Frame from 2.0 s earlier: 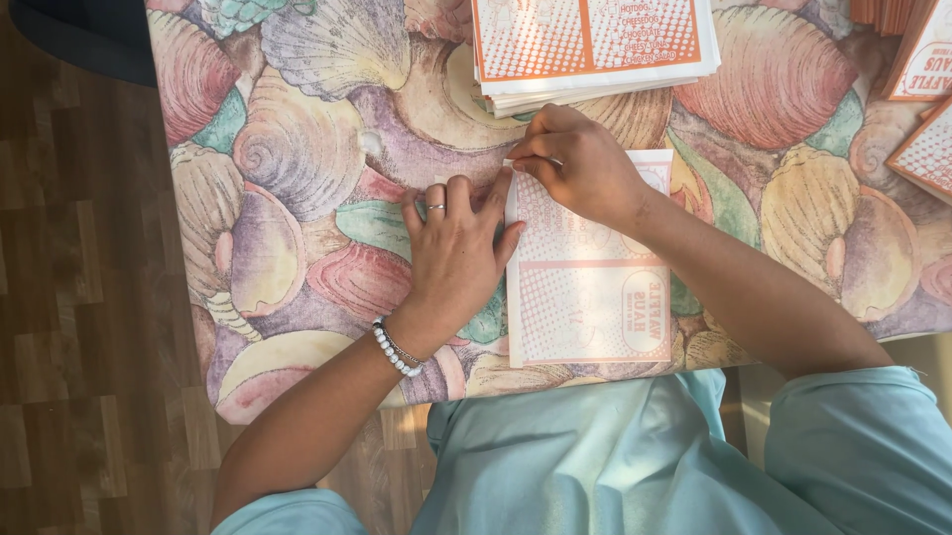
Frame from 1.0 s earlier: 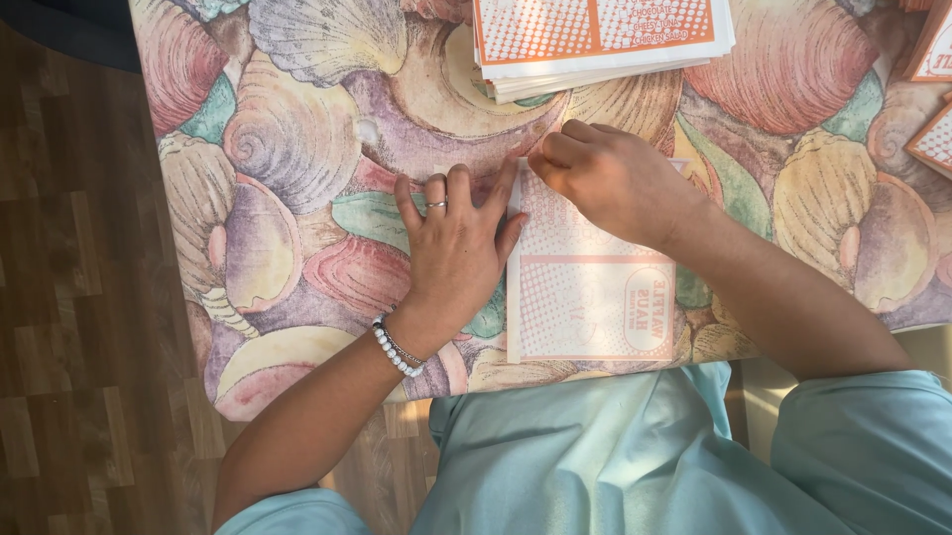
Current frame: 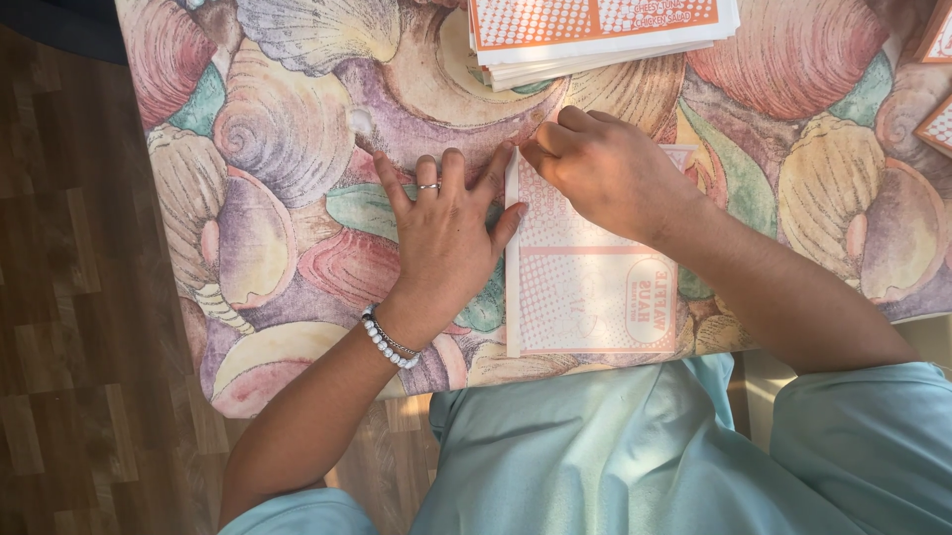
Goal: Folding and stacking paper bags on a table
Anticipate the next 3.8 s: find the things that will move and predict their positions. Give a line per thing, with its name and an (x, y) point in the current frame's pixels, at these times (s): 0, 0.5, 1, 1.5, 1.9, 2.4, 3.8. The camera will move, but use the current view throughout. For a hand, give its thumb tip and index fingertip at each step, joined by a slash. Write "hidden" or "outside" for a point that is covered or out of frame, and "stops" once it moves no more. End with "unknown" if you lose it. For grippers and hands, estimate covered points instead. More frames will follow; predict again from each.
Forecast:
left hand: (520, 208)/(504, 143) (520, 202)/(544, 147) (531, 204)/(545, 144) (533, 204)/(564, 148) (532, 206)/(564, 146) (532, 200)/(573, 144) (539, 190)/(562, 149)
right hand: (547, 153)/(550, 160) (560, 159)/(556, 162) (669, 145)/(650, 148) (665, 156)/(625, 149) (672, 162)/(617, 147) (667, 164)/(620, 147) (683, 162)/(671, 169)

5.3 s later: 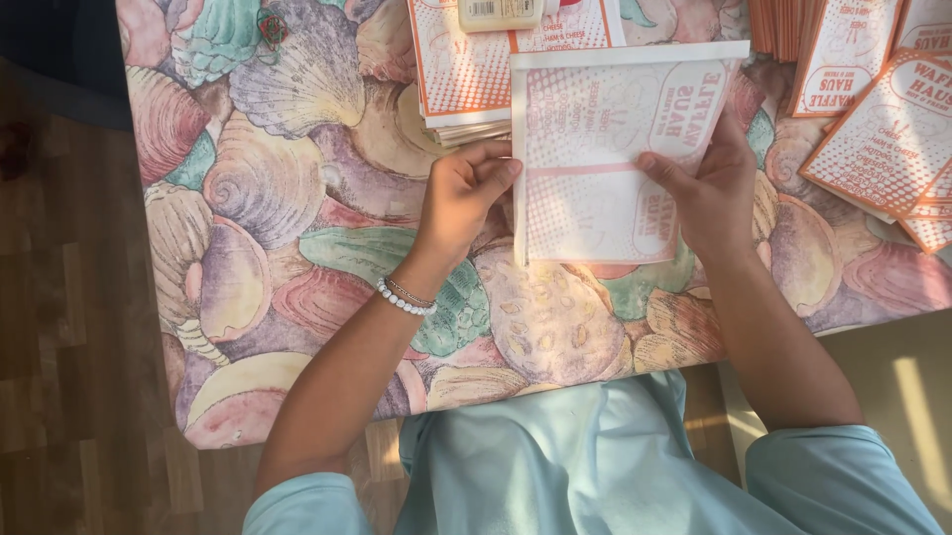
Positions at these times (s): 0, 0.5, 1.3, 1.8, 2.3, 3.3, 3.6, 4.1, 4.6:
orange and white printed paper bag sheet: (613, 160) (601, 191) (538, 175) (544, 128) (533, 119) (463, 146) (468, 167) (471, 148) (490, 140)
left hand: (517, 167)/(524, 153) (514, 177)/(517, 171) (521, 130)/(540, 107) (495, 125)/(477, 75) (468, 109)/(484, 92) (424, 94)/(426, 80) (441, 100)/(450, 90) (411, 99)/(410, 85) (424, 106)/(424, 85)
right hand: (640, 159)/(678, 104) (646, 189)/(656, 168) (552, 184)/(590, 0) (554, 105)/(589, 61) (547, 122)/(600, 79) (529, 179)/(533, 145) (546, 184)/(554, 170) (555, 182)/(570, 119) (573, 136)/(578, 122)

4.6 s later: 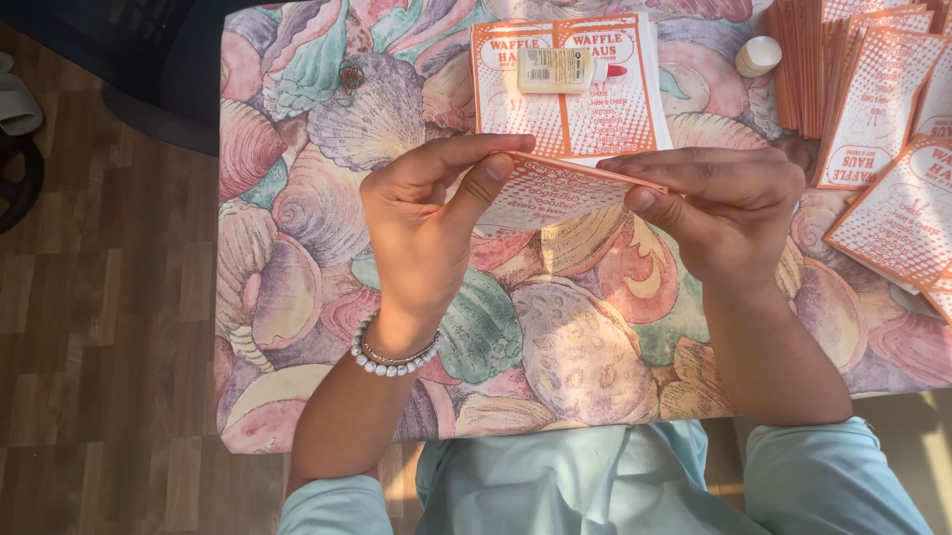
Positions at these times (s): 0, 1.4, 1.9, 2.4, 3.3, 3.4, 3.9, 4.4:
orange and white printed paper bag sheet: (556, 187) (542, 179) (546, 187) (564, 199) (577, 148) (571, 149) (616, 258) (607, 254)
left hand: (508, 156)/(511, 140) (479, 146)/(465, 133) (483, 153)/(475, 142) (499, 159)/(492, 150) (527, 164)/(527, 149) (529, 165)/(526, 155) (556, 271)/(559, 253) (555, 296)/(566, 251)
right hand: (626, 189)/(631, 177) (624, 176)/(639, 159) (632, 182)/(650, 181) (665, 172)/(677, 167) (545, 196)/(549, 192) (557, 195)/(560, 195) (592, 298)/(595, 304) (606, 298)/(600, 303)

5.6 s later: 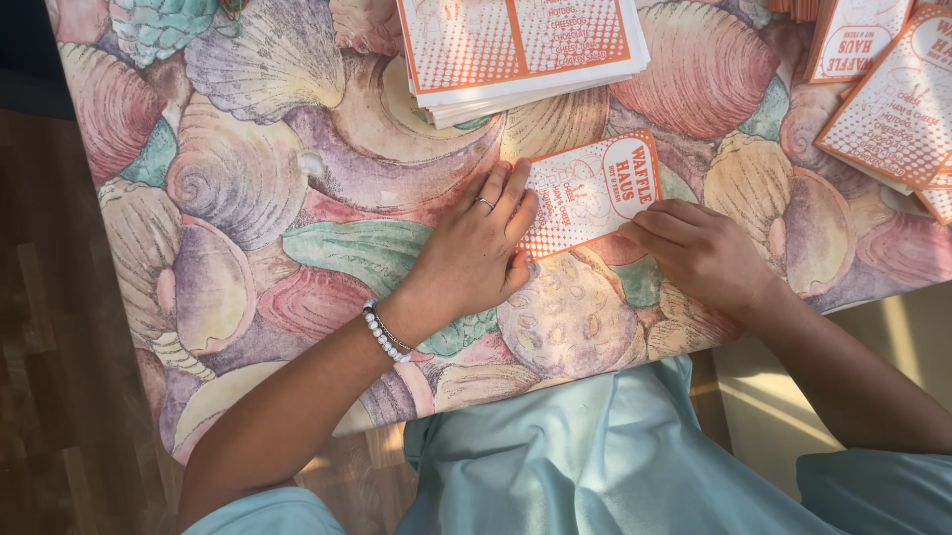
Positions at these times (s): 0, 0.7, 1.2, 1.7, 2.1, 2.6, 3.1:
left hand: (524, 255)/(532, 191) (525, 256)/(532, 190) (525, 259)/(533, 187) (524, 260)/(563, 210) (527, 259)/(567, 210) (525, 256)/(557, 196) (530, 259)/(554, 200)
right hand: (648, 232)/(631, 234) (634, 216)/(618, 214) (571, 168)/(555, 156) (639, 155)/(654, 174) (625, 249)/(609, 243) (578, 173)/(551, 159) (625, 232)/(630, 229)

